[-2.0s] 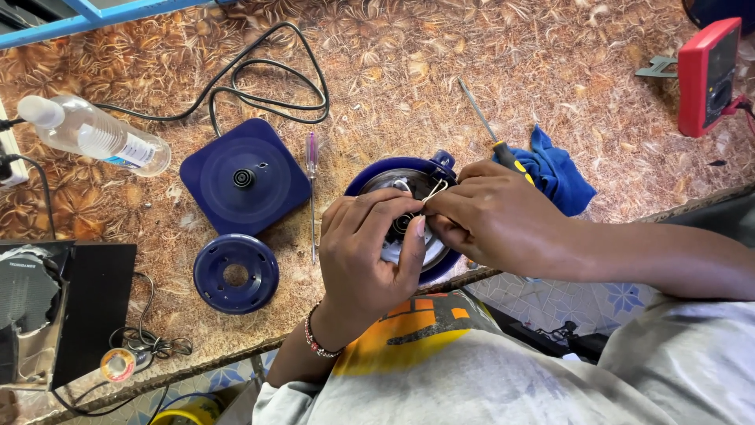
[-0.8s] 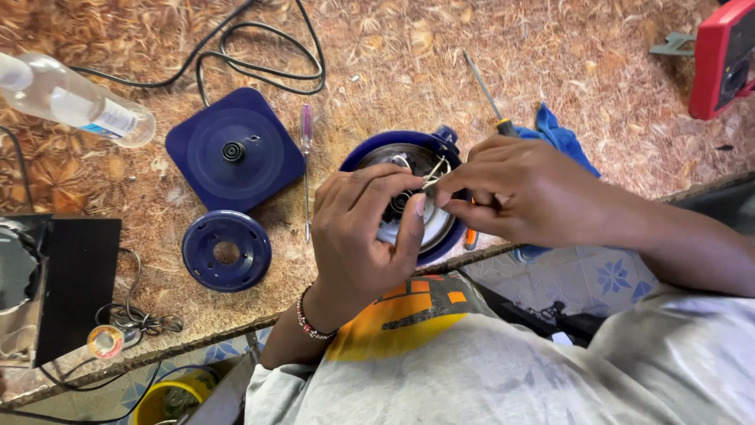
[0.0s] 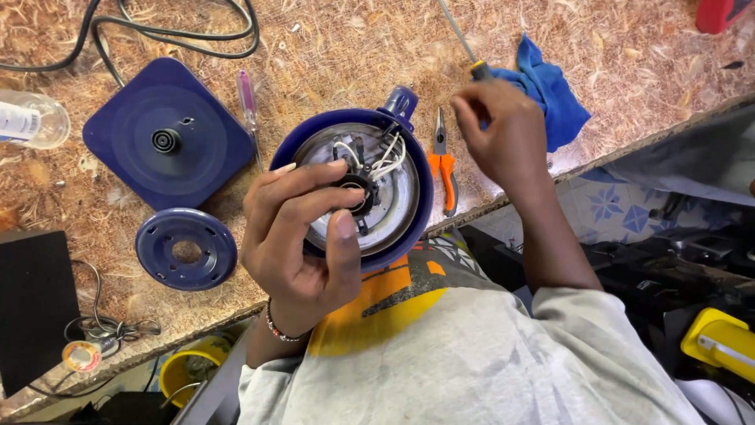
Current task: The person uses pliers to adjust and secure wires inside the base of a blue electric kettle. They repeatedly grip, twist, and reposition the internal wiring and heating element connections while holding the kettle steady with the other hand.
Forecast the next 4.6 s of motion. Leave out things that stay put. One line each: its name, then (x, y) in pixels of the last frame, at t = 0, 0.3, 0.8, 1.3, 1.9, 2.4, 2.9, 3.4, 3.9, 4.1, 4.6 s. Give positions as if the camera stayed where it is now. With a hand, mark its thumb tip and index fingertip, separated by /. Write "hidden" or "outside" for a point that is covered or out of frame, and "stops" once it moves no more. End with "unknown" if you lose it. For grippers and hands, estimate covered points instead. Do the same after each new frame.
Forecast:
blue electric kettle: (353, 189) (358, 195) (358, 195) (358, 195) (358, 195) (358, 195) (353, 198) (352, 190) (338, 157) (343, 137) (343, 133)
orange and grey needle-nose pliers: (441, 163) (439, 208) (435, 300) (317, 366) (448, 292) (469, 200) (444, 189) (415, 86) (568, 155) (476, 188) (405, 193)
left hand: (339, 215)/(355, 196) (287, 245)/(311, 201) (389, 398)/(381, 290) (383, 404)/(383, 369) (386, 324)/(462, 319) (224, 202)/(212, 141) (217, 226)/(285, 141) (381, 271)/(327, 204) (401, 240)/(352, 236) (415, 208)/(371, 212) (416, 204)/(374, 206)
right hand: (456, 100)/(454, 101) (423, 158)/(443, 160) (516, 327)/(515, 267) (515, 322)/(483, 250) (546, 252)/(537, 240) (470, 185)/(457, 192) (444, 170)/(419, 133) (397, 66)/(389, 59) (665, 118)/(604, 109) (642, 155)/(560, 93) (518, 169)/(429, 137)

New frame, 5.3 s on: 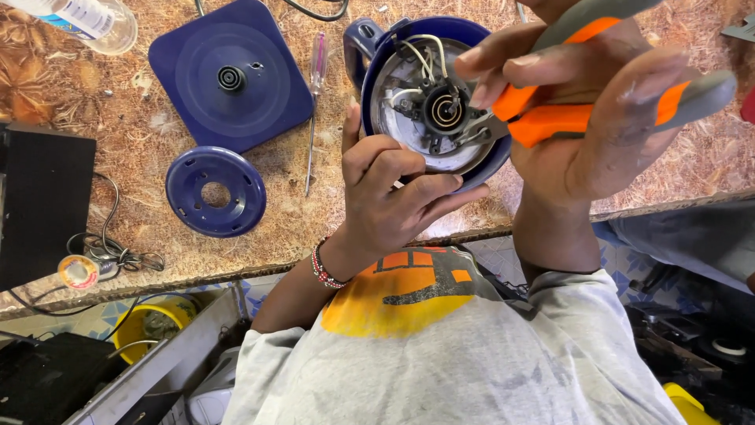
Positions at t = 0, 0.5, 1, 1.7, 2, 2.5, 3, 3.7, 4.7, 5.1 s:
blue electric kettle: (439, 104) (436, 105) (440, 106) (436, 107) (435, 103) (441, 88) (443, 92) (443, 94) (444, 94) (421, 95)
orange and grey needle-nose pliers: (543, 109) (535, 110) (535, 89) (537, 97) (531, 89) (545, 100) (558, 110) (538, 100) (563, 50) (525, 118)
left hand: (489, 192)/(449, 181) (490, 192)/(450, 181) (489, 192)/(448, 180) (487, 193)/(446, 181) (487, 192)/(446, 179) (476, 182)/(444, 170) (479, 187)/(449, 171) (478, 184)/(451, 170) (477, 185)/(449, 170) (434, 201)/(400, 166)
right hand: (673, 91)/(514, 89) (637, 78)/(520, 86) (699, 67)/(530, 130) (671, 54)/(534, 138) (675, 32)/(538, 112) unknown

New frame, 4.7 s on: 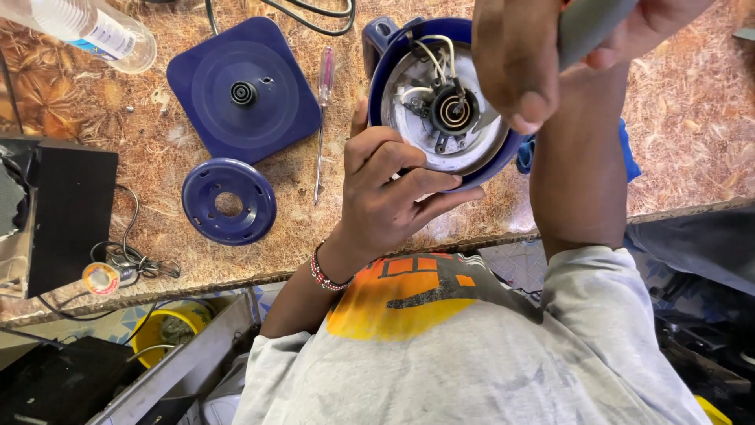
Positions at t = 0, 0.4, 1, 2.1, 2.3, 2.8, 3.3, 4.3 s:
blue electric kettle: (447, 104) (425, 106) (429, 110) (432, 106) (433, 106) (436, 106) stops
orange and grey needle-nose pliers: (554, 65) (523, 131) (497, 133) (482, 121) (517, 101) (597, 164) (510, 176) (471, 198)
left hand: (481, 192)/(452, 178) (438, 208)/(405, 174) (451, 202)/(417, 160) (454, 200)/(417, 164) (452, 200)/(420, 165) (453, 201)/(423, 159) (458, 183)/(428, 148) (452, 184)/(432, 151)
right hand: (641, 76)/(600, 117) (691, 83)/(551, 158) (629, 121)/(514, 158) (611, 59)/(504, 139) (602, 52)/(530, 132) (701, 158)/(646, 159) (521, 193)/(533, 138) (430, 218)/(451, 159)

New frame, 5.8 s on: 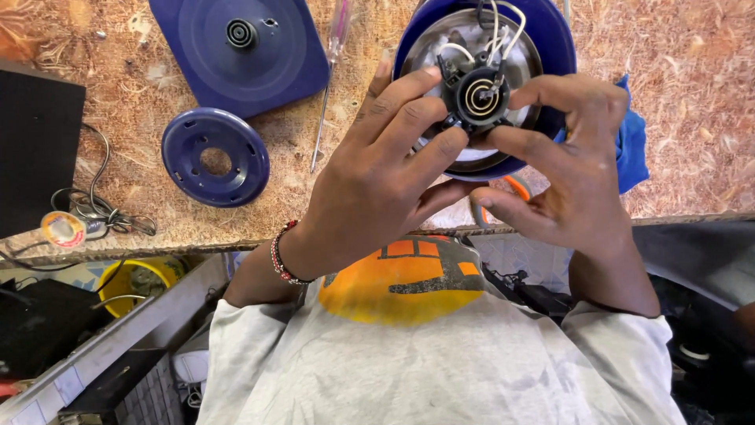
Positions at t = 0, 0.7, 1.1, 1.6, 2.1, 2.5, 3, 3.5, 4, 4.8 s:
orange and grey needle-nose pliers: (495, 189) (495, 189) (495, 189) (507, 184) (533, 289) (584, 258) (590, 169) (552, 121) (554, 108) (559, 113)
left hand: (482, 180)/(461, 137) (493, 179)/(464, 133) (495, 181)/(470, 136) (496, 214)/(479, 120) (488, 285)/(510, 260) (475, 266)/(478, 265) (489, 195)/(478, 121) (492, 188)/(480, 117) stops
right hand: (474, 195)/(485, 142) (463, 216)/(490, 142) (526, 198)/(553, 148) (509, 202)/(513, 191) (591, 338)/(569, 273) (701, 287)/(589, 309) outside/(619, 107) (635, 78)/(599, 124) (692, 101)/(580, 74) (692, 121)/(515, 122)

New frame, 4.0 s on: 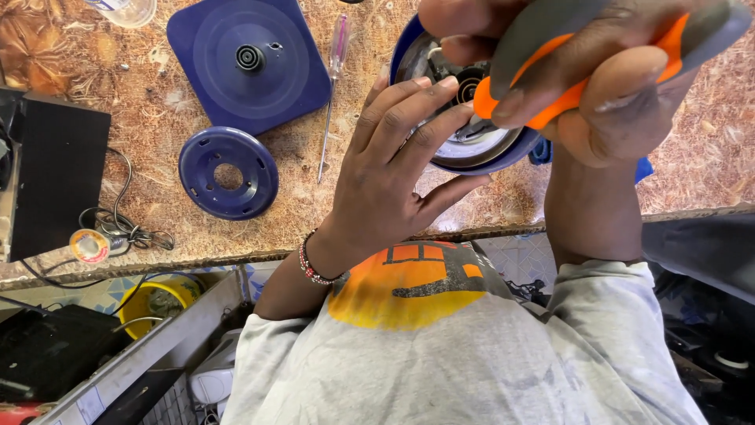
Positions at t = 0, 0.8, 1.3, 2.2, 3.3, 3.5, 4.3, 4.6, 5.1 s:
blue electric kettle: (471, 85) (470, 85) (469, 85) (468, 82) (488, 77) stops
orange and grey needle-nose pliers: (531, 92) (535, 94) (552, 95) (565, 82) (532, 245) (523, 253) (571, 201) (605, 200) (579, 209)
left hand: (485, 175)/(469, 107) (487, 175)/(469, 108) (487, 175)/(470, 109) (475, 159)/(475, 87) (496, 264)/(513, 235) (505, 268)/(508, 242) (492, 253)/(501, 217) (508, 240)/(517, 204) (525, 258)/(504, 231)
right hand: (648, 69)/(550, 57) (636, 78)/(494, 106) (638, 84)/(506, 120) outside/(598, 96) (673, 275)/(518, 215) (582, 292)/(499, 241) (657, 228)/(648, 188) (739, 201)/(706, 166) outside/(609, 250)

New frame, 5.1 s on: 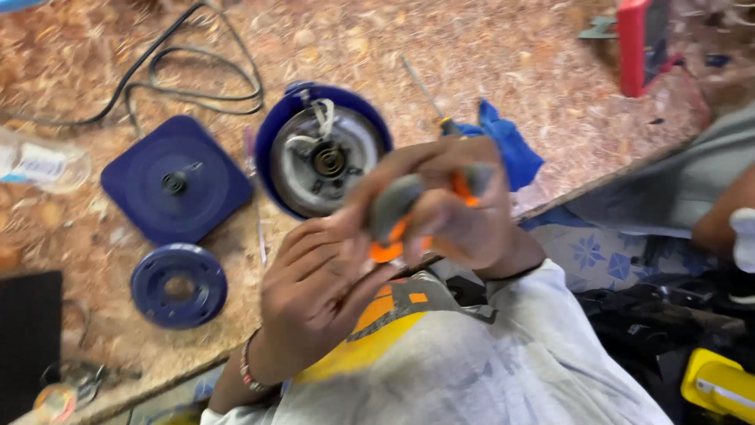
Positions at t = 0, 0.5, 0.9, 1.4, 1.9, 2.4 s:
orange and grey needle-nose pliers: (401, 224) (289, 223) (316, 184) (342, 155) (353, 164) (341, 168)
left hand: (395, 273)/(370, 258) (314, 223)/(298, 203) (330, 220)/(306, 198) (344, 180)/(330, 145) (360, 192)/(333, 157) (356, 192)/(331, 161)
right hand: (421, 206)/(403, 251) (377, 210)/(333, 206) (370, 225)/(393, 188) (355, 122)/(386, 133) (383, 122)/(382, 160) (330, 145)/(326, 151)

